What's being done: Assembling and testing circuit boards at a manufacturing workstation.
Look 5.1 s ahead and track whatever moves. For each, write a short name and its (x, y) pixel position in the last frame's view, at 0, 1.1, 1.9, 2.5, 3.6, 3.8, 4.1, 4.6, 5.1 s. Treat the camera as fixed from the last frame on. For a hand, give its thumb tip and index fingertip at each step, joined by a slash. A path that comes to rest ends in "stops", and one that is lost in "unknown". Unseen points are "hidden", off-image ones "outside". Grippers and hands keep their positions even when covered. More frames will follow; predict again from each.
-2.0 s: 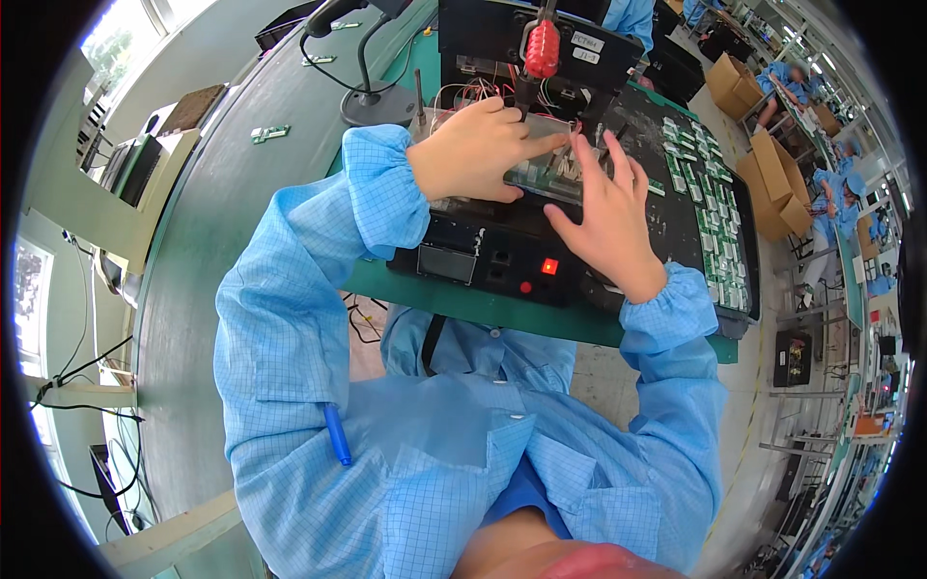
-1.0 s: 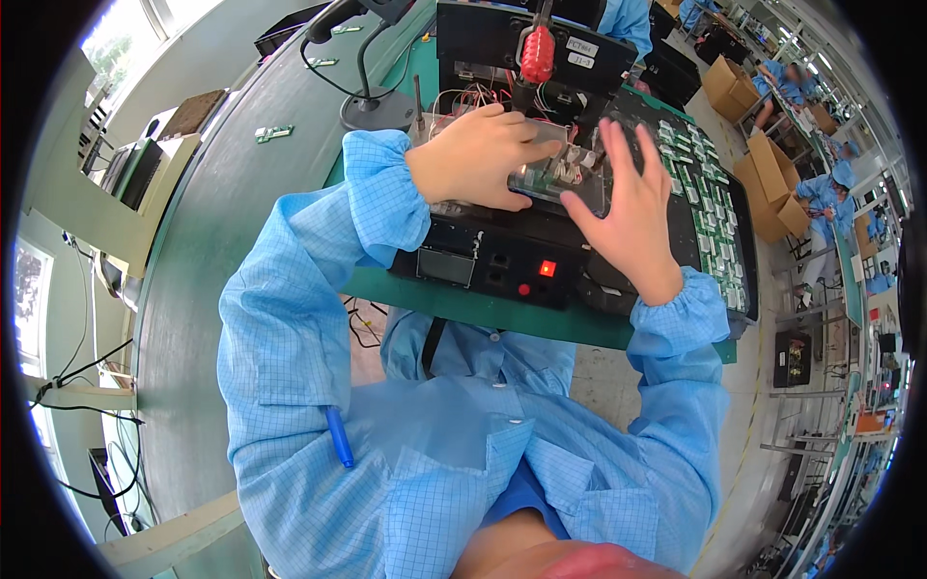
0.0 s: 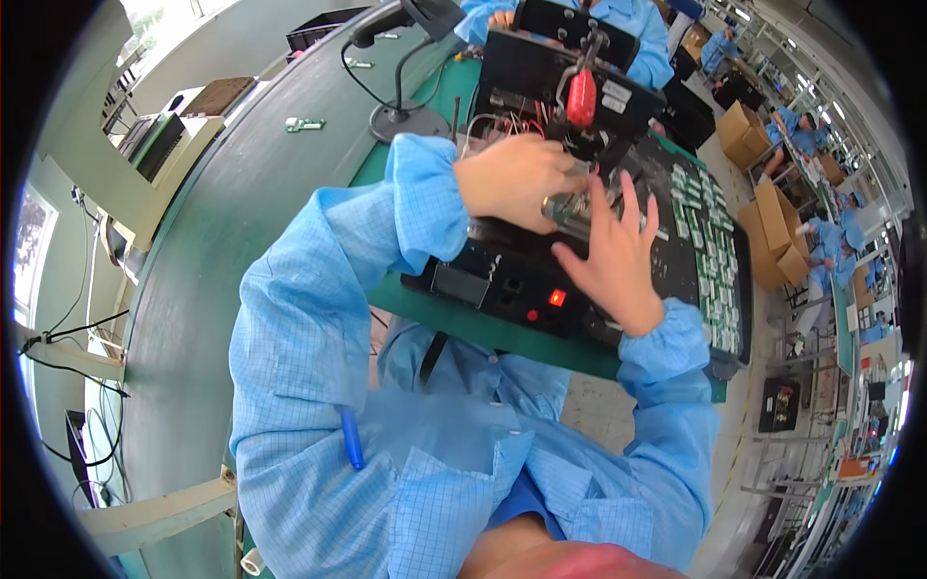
red-handled toggle clamp lever: (581, 97) (581, 97) (581, 97) (581, 97) (581, 97) (581, 97) (581, 97) (607, 32) hidden
clear acrylic fixture press plate: (568, 204) (568, 204) (568, 204) (568, 204) (568, 204) (568, 204) (568, 204) (515, 177) (545, 162)
left hand: (548, 224)/(577, 188) (529, 229)/(579, 182) (580, 271)/(603, 208) (586, 273)/(606, 217) (582, 264)/(599, 221) (580, 258)/(598, 220) (573, 255)/(594, 223) (552, 303)/(562, 287) (555, 226)/(550, 202)
right hand: (568, 236)/(601, 174) (571, 235)/(606, 170) (589, 160)/(601, 181) (583, 168)/(594, 195) (582, 170)/(588, 191) (586, 170)/(593, 192) (584, 172)/(589, 190) (582, 24)/(585, 28) (640, 116)/(645, 103)

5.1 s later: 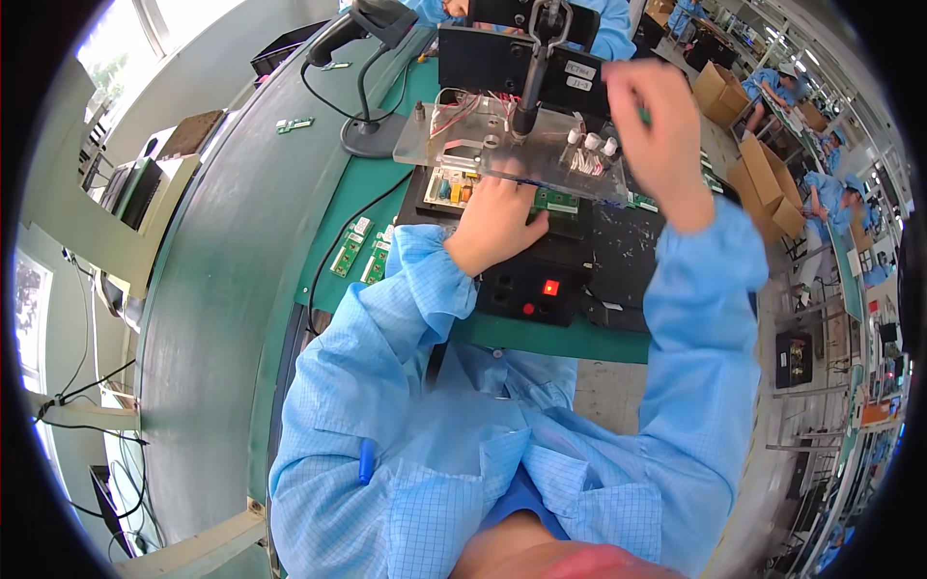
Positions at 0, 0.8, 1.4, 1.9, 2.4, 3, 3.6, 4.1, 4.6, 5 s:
small green circuit board: (550, 200) (332, 110) (371, 47) hidden hidden (286, 134) (217, 232) (230, 223) (254, 209) (254, 209)
left hand: (536, 212)/(527, 188) (318, 102)/(325, 104) (357, 47)/(369, 48) (390, 46)/(398, 53) (344, 57)/(350, 64) (275, 166)/(287, 141) (208, 233)/(206, 227) (423, 244)/(433, 225) (595, 384)/(621, 371) (552, 339)/(571, 328)
right hand: (602, 87)/(605, 73) (570, 316)/(578, 282) (571, 314)/(580, 285) unknown

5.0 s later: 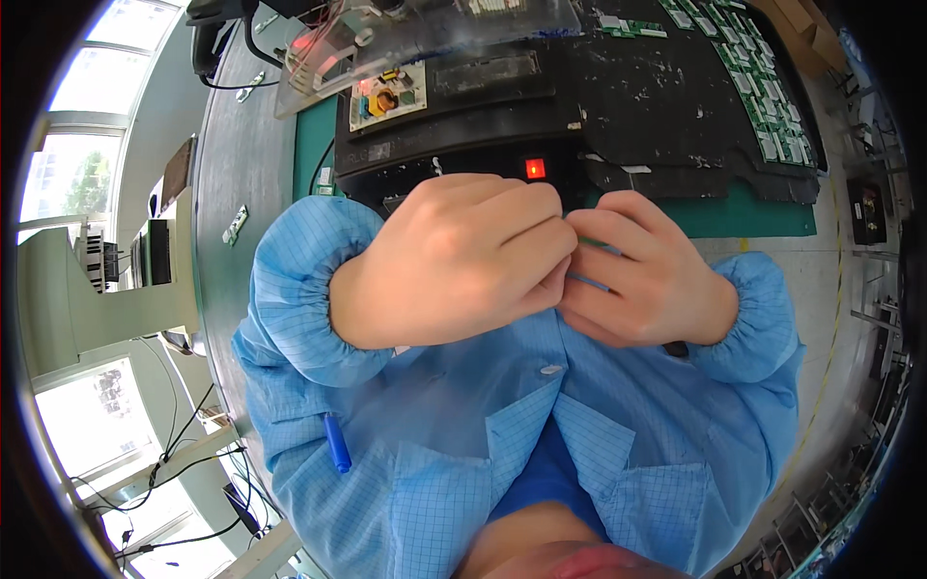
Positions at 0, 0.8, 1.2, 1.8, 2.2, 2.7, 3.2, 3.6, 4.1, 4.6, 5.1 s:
clear acrylic fixture press plate: (406, 29) (406, 29) (406, 29) (406, 29) (406, 29) (406, 29) (406, 29) (406, 29) (422, 34) (421, 66) (421, 66)
small green circuit board: (676, 13) (676, 13) (676, 13) (676, 14) (650, 64) (646, 94) (476, 83) (464, 83) (478, 72) stops
left hand: (532, 256)/(544, 243) (546, 250)/(526, 251) (550, 310)/(567, 296) (466, 278)/(495, 257) (439, 282)/(462, 255) (428, 275)/(452, 252) (371, 294)/(395, 278) (272, 206)/(278, 165) unknown
right hand: (568, 290)/(576, 285) (589, 298)/(567, 294) (591, 305)/(580, 291) (686, 27)/(682, 9) (662, 59)/(646, 45) (655, 104)/(645, 83) (493, 82)/(485, 62) (470, 96)/(463, 58) (526, 252)/(512, 237) (580, 125)/(572, 74) (505, 63)/outside

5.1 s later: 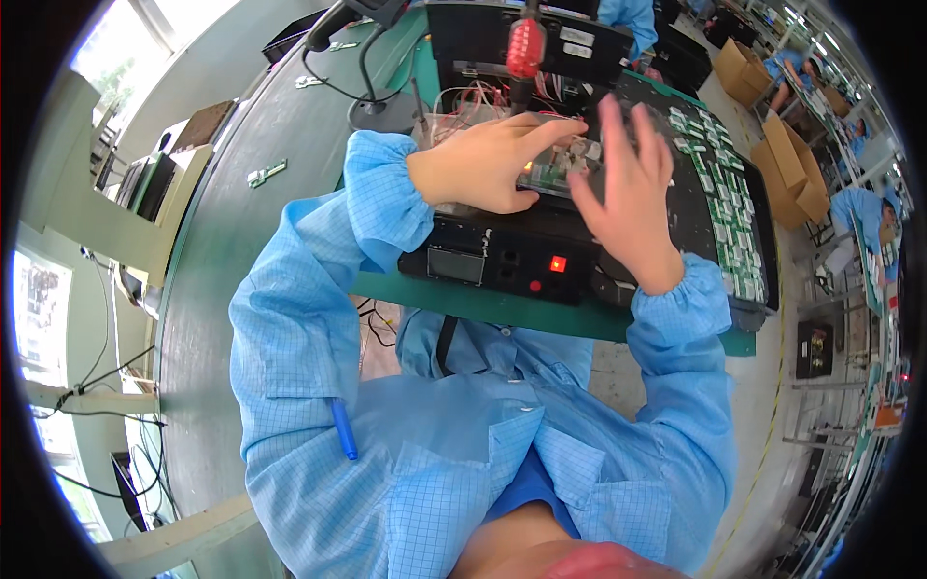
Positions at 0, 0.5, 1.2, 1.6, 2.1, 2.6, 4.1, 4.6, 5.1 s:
left hand: (527, 192)/(580, 130) (520, 184)/(572, 120) (513, 186)/(566, 116) (511, 195)/(572, 119) (508, 190)/(570, 116) (509, 191)/(566, 116) (517, 193)/(577, 129) (504, 190)/(566, 127) (506, 192)/(564, 126)
right hand: (573, 180)/(600, 111) (570, 187)/(588, 125) (566, 192)/(583, 130) (569, 208)/(585, 136) (570, 204)/(592, 122) (562, 208)/(587, 129) (578, 202)/(601, 126) (561, 203)/(585, 117) (557, 204)/(591, 123)

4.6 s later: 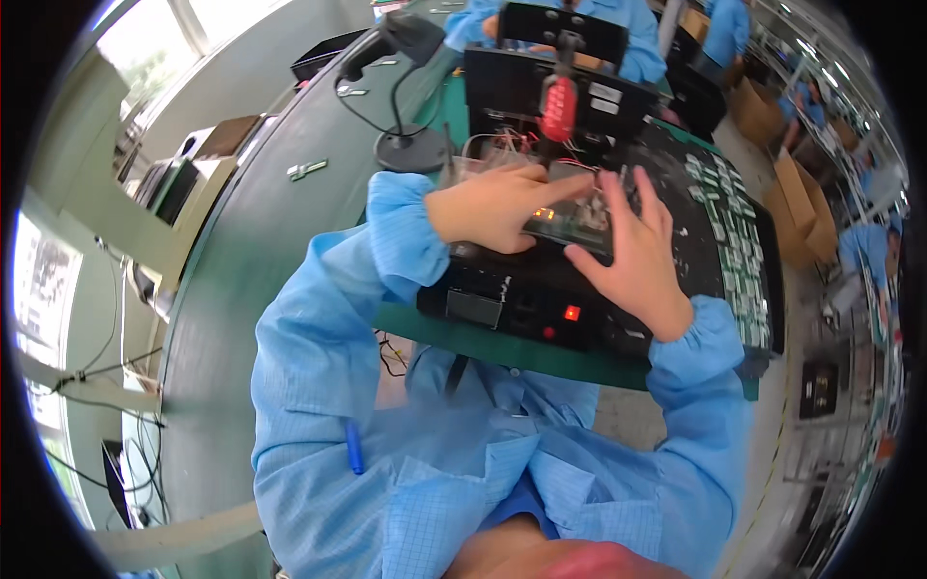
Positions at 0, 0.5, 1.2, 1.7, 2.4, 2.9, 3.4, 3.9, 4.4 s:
red-handled toggle clamp lever: (558, 109) (558, 109) (558, 109) (558, 109) (558, 109) (558, 109) (558, 109) (568, 115) (590, 16)
left hand: (527, 240)/(591, 182) (529, 242)/(589, 181) (581, 267)/(596, 234) (624, 277)/(626, 231) (629, 280)/(623, 250) (625, 279)/(617, 262) (626, 281)/(618, 264) (599, 313)/(600, 299) (577, 253)/(569, 218)
right hand: (582, 256)/(611, 174) (578, 257)/(616, 180) (624, 182)/(623, 162) (597, 194)/(603, 187) (597, 198)/(604, 193) (599, 196)/(600, 190) (598, 197)/(602, 191) (576, 117)/(592, 82) outside/(603, 29)

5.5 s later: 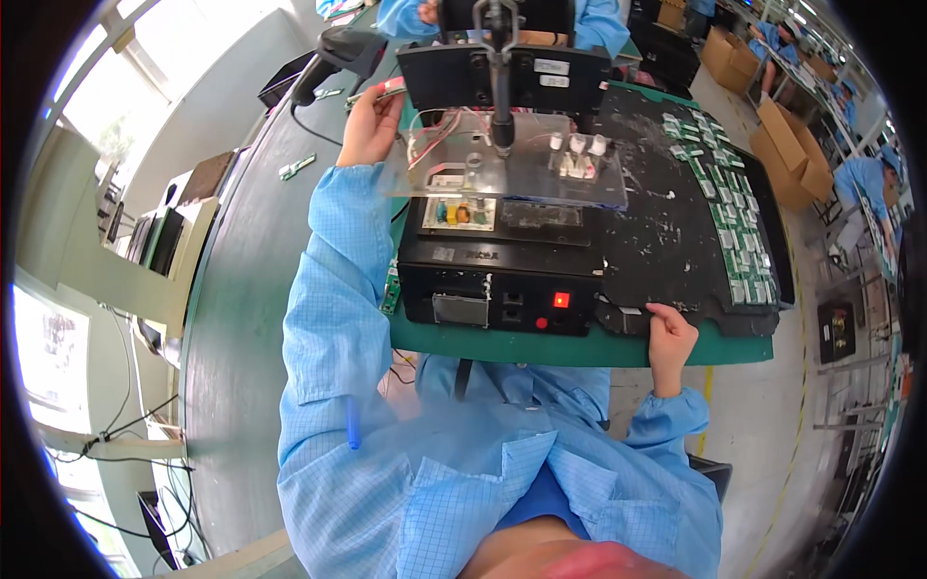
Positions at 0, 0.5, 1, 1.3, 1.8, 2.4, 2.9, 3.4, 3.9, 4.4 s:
small green circuit board: (380, 93) (361, 120) (246, 281) (258, 262) (260, 263) stops
panel of joined green circuit boards: (746, 258) (746, 258) (729, 248) (746, 249) (746, 262) (630, 361) (540, 461) (537, 484) (523, 510) (507, 410)
half panel of green circuit boards: hidden hidden hidden hidden hidden hidden hidden hidden (576, 492) (660, 383)
left hand: (375, 84)/(384, 82) (347, 126)/(350, 117) (234, 283)/(230, 275) (249, 274)/(249, 258) (272, 272)/(281, 259) (581, 419)/(583, 374) (496, 466)/(511, 455) (482, 509)/(518, 484) (490, 509)/(517, 501) (515, 427)/(518, 403)
right hand: (657, 315)/(651, 304) (666, 311)/(663, 302) (735, 230)/(752, 228) (756, 232)/(772, 218) (770, 252)/(766, 253) (672, 395)/(667, 357) (571, 473)/(560, 446) (579, 489)/(548, 473) (579, 493)/(549, 493) (649, 398)/(664, 371)

